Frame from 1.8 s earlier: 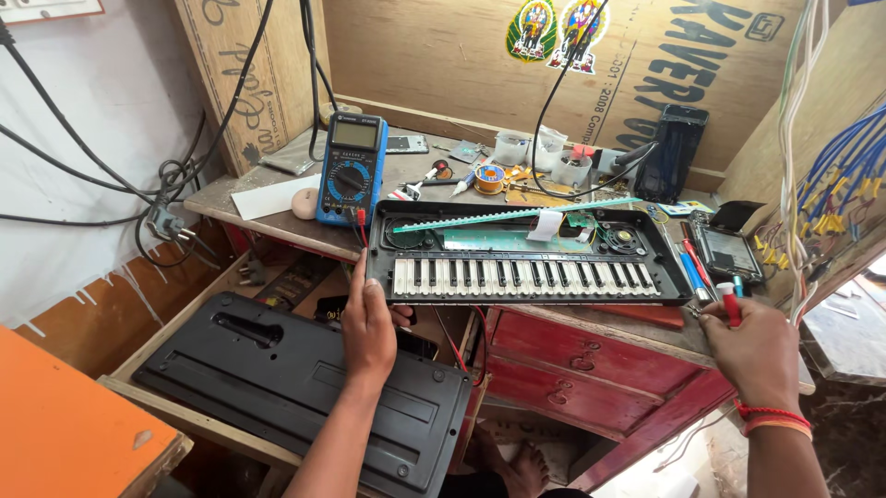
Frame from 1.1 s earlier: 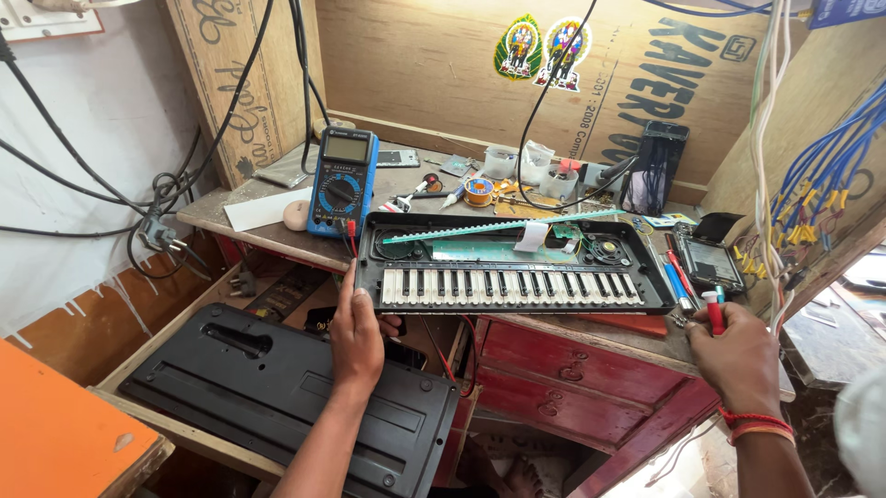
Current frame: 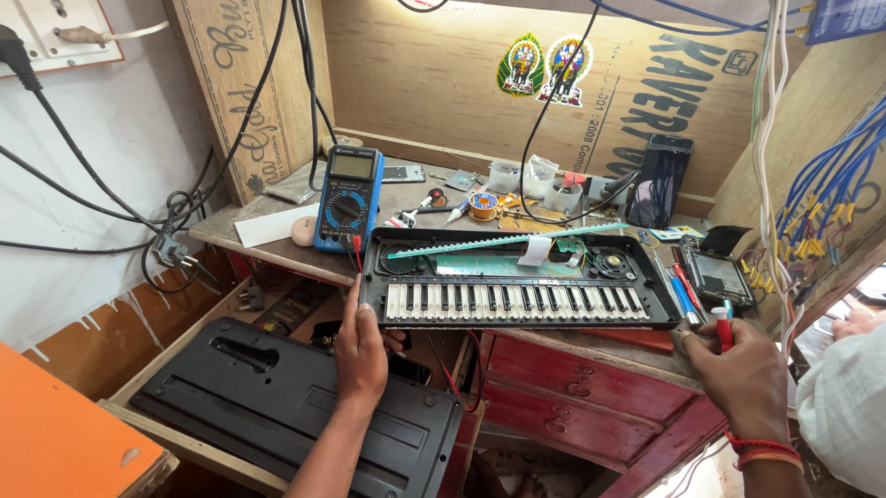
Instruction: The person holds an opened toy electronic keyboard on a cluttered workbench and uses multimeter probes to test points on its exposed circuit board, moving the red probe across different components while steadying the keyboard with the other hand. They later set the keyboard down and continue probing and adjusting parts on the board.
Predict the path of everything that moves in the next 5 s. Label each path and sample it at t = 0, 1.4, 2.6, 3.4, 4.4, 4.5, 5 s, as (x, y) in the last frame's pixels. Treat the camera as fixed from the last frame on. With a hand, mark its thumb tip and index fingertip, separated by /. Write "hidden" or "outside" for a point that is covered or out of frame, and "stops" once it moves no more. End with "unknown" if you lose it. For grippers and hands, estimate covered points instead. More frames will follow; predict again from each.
opened black toy keyboard: (516, 279) (486, 272) (480, 268) hidden (486, 270) stops
red screwdriver with white cap: (725, 336) (486, 251) (482, 239) (485, 231) (485, 258) (504, 237) (709, 247)
left hand: (363, 306)/(364, 275) (342, 294)/(343, 264) (340, 290)/(342, 262) unknown
right hand: (681, 335)/(704, 337) (480, 263)/(479, 253) (479, 242)/(483, 241) (486, 229)/(485, 227) (476, 264)/(476, 249) (493, 246)/(492, 233) (710, 233)/(683, 251)

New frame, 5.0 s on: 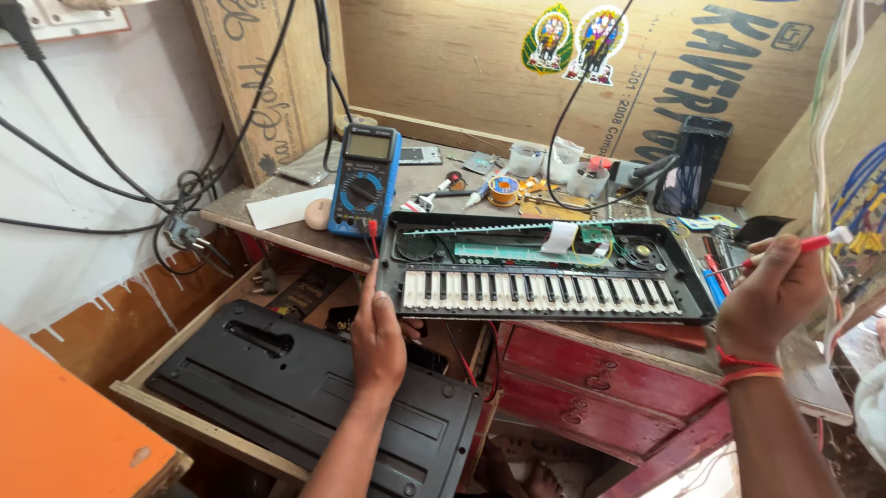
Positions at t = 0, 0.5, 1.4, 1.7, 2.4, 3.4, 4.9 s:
red screwdriver with white cap: (789, 250) (740, 258) (703, 270) (704, 271) (713, 273) (737, 268) (745, 261)
right hand: (792, 235)/(757, 253) (743, 247)/(728, 260) (696, 260)/(693, 271) (694, 262)/(691, 273) (704, 261)/(699, 277) (732, 252)/(728, 268) (740, 251)/(753, 244)

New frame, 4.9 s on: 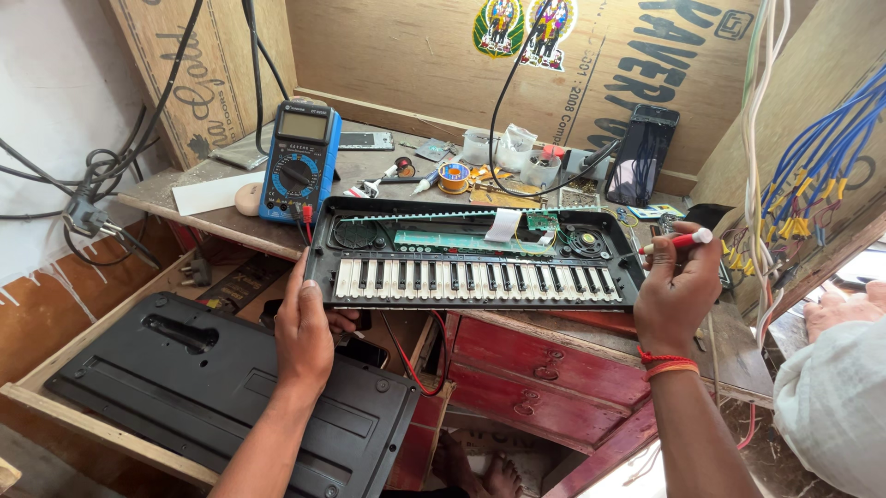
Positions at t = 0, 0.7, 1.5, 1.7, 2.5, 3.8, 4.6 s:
red screwdriver with white cap: (667, 246) (670, 249) (663, 245) (666, 242) (657, 240) (645, 213) (640, 220)
right hand: (663, 236)/(675, 230) (671, 237)/(706, 211) (648, 240)/(695, 208) (653, 253)/(699, 204) (638, 247)/(694, 205) (632, 208)/(656, 181) (640, 216)/(658, 185)

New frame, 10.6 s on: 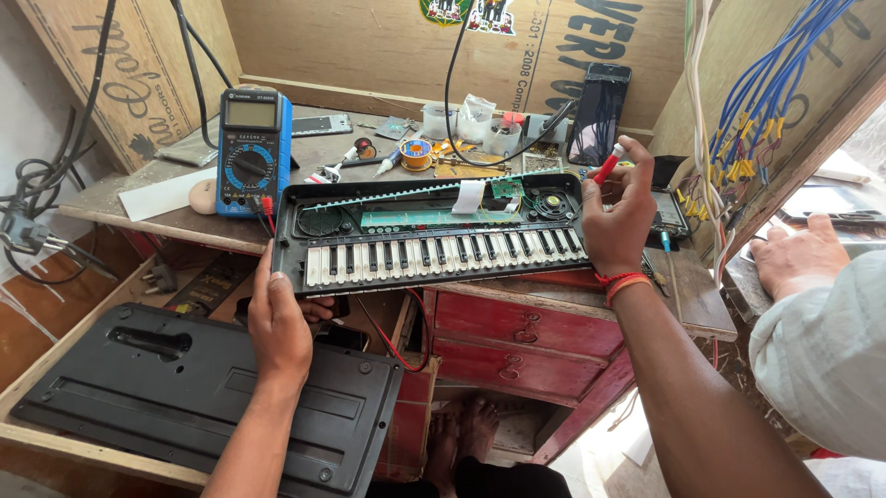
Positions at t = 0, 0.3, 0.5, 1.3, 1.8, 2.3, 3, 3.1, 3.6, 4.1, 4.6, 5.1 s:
red screwdriver with white cap: (601, 173) (603, 174) (606, 173) (568, 181) (565, 182) (551, 181) stops
right hand: (589, 180)/(623, 140) (591, 181)/(625, 142) (593, 178)/(627, 144) (553, 188)/(587, 154) (550, 189)/(584, 153) (544, 194)/(560, 152) (546, 191)/(556, 148) (545, 192)/(562, 150) (544, 191)/(558, 153) (550, 188)/(566, 151) (546, 188)/(561, 151) (547, 190)/(559, 150)

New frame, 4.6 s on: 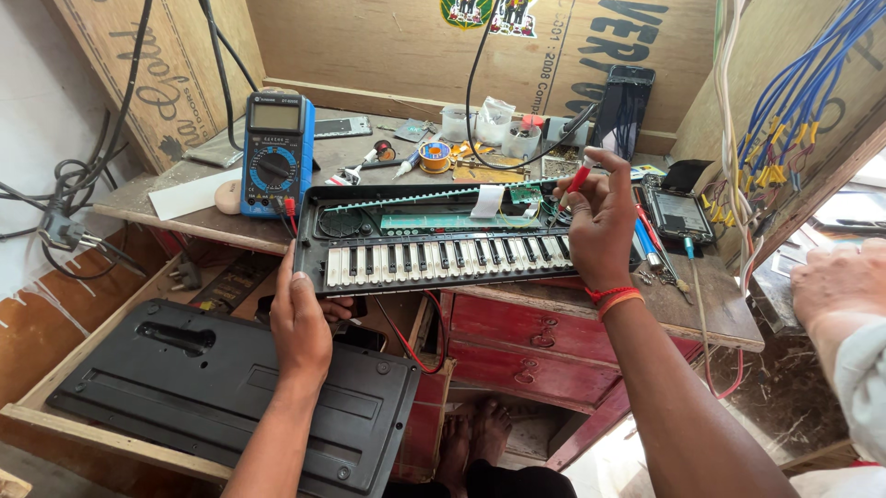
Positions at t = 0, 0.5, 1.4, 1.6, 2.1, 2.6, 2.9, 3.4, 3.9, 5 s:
red screwdriver with white cap: (576, 183) (572, 181) (572, 180) (574, 180) (577, 179) (579, 179) (579, 181) (550, 191) (544, 187) (540, 179)
right hand: (566, 190)/(583, 153) (568, 192)/(581, 152) (566, 197)/(581, 145) (557, 197)/(587, 151) (564, 195)/(588, 146) (569, 195)/(593, 147) (565, 193)/(600, 149) (538, 201)/(570, 158) (524, 199)/(556, 157) (535, 194)/(549, 147)

